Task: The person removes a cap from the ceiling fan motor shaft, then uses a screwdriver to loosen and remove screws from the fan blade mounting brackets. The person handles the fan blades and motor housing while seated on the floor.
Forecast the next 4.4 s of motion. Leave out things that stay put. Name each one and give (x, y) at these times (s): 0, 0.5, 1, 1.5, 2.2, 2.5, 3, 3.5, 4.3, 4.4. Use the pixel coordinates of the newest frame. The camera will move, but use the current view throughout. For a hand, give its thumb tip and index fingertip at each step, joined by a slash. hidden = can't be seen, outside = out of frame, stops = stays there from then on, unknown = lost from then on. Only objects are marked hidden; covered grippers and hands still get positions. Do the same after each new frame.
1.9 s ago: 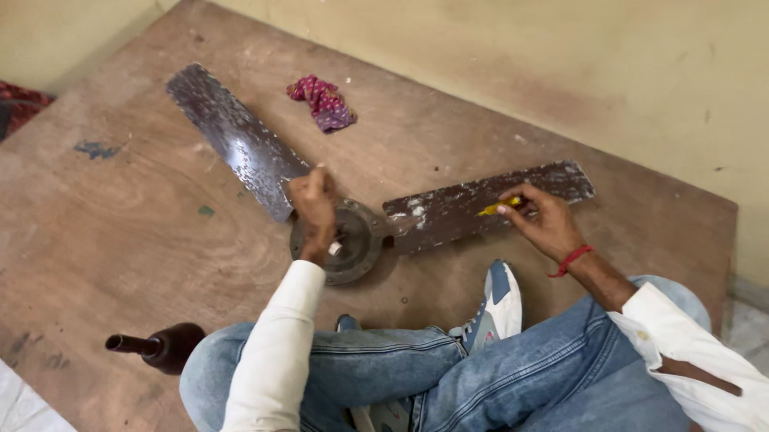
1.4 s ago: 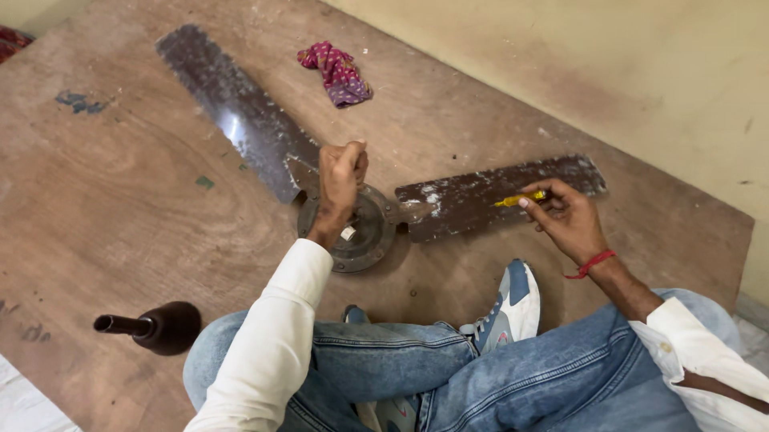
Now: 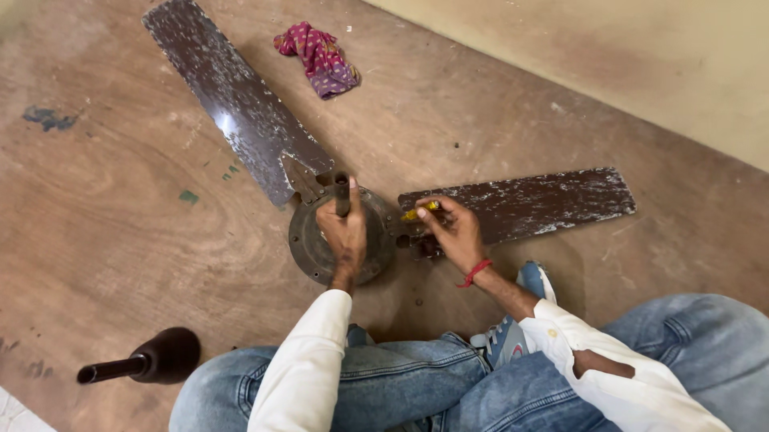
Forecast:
yellow screwdriver: (418, 211) (406, 211) (403, 213) (403, 215) (397, 213) stops
right hand: (422, 212)/(418, 203) (410, 217)/(407, 191) (408, 220)/(403, 188) (410, 220)/(407, 187) (406, 216)/(404, 199) stops

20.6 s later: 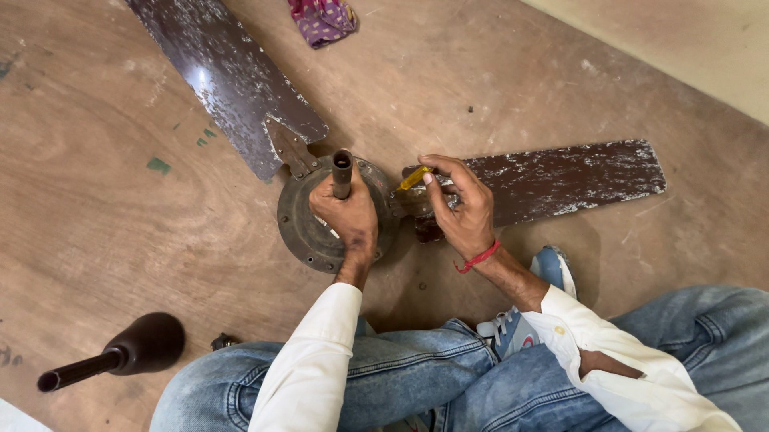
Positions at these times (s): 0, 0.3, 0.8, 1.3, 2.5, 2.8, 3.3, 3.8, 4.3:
yellow screwdriver: (412, 179) (412, 179) (415, 176) (416, 191) (439, 262) (464, 250) (471, 234) (485, 208) (481, 210)
ceiling fan with two brown blades: (336, 216) (335, 216) (337, 215) (339, 215) (339, 218) (341, 223) (348, 234) (362, 258) (365, 253)
left hand: (349, 159)/(349, 193) (348, 159)/(350, 192) (351, 157)/(351, 192) (353, 161)/(352, 187) (361, 151)/(354, 188) (363, 152)/(353, 189) (371, 166)/(367, 176) (348, 174)/(367, 196) (353, 178)/(382, 181)
right hand: (427, 176)/(425, 157) (427, 176)/(426, 157) (429, 172)/(430, 155) (418, 192)/(408, 177) (438, 272)/(436, 260) (462, 263)/(450, 243) (479, 217)/(473, 216) (480, 213)/(489, 188) (474, 216)/(482, 200)

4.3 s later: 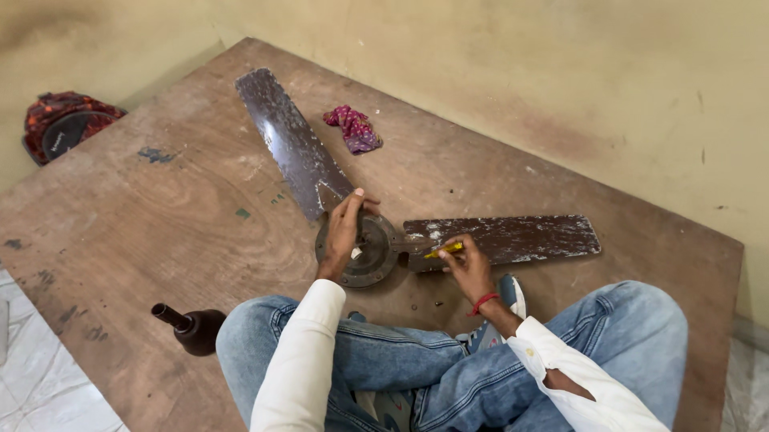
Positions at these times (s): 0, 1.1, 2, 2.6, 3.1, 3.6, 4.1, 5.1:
yellow screwdriver: (446, 250) (406, 224) (405, 223) (398, 228) stops
ceiling fan with two brown blades: (358, 247) (340, 231) (340, 230) (341, 230) (342, 229) (343, 230) (344, 230) (351, 224)
left hand: (356, 191)/(374, 203) (371, 177)/(377, 198) (371, 176)/(378, 198) (371, 176)/(377, 197) (368, 174)/(375, 197) (376, 177)/(379, 199) (373, 180)/(375, 200) (374, 186)/(380, 206)
right hand: (441, 253)/(447, 243) (401, 227)/(408, 218) (399, 229)/(404, 219) (395, 230)/(397, 215) (399, 229)/(399, 215) (398, 230)/(392, 218) (398, 231)/(397, 221) (403, 230)/(403, 219)

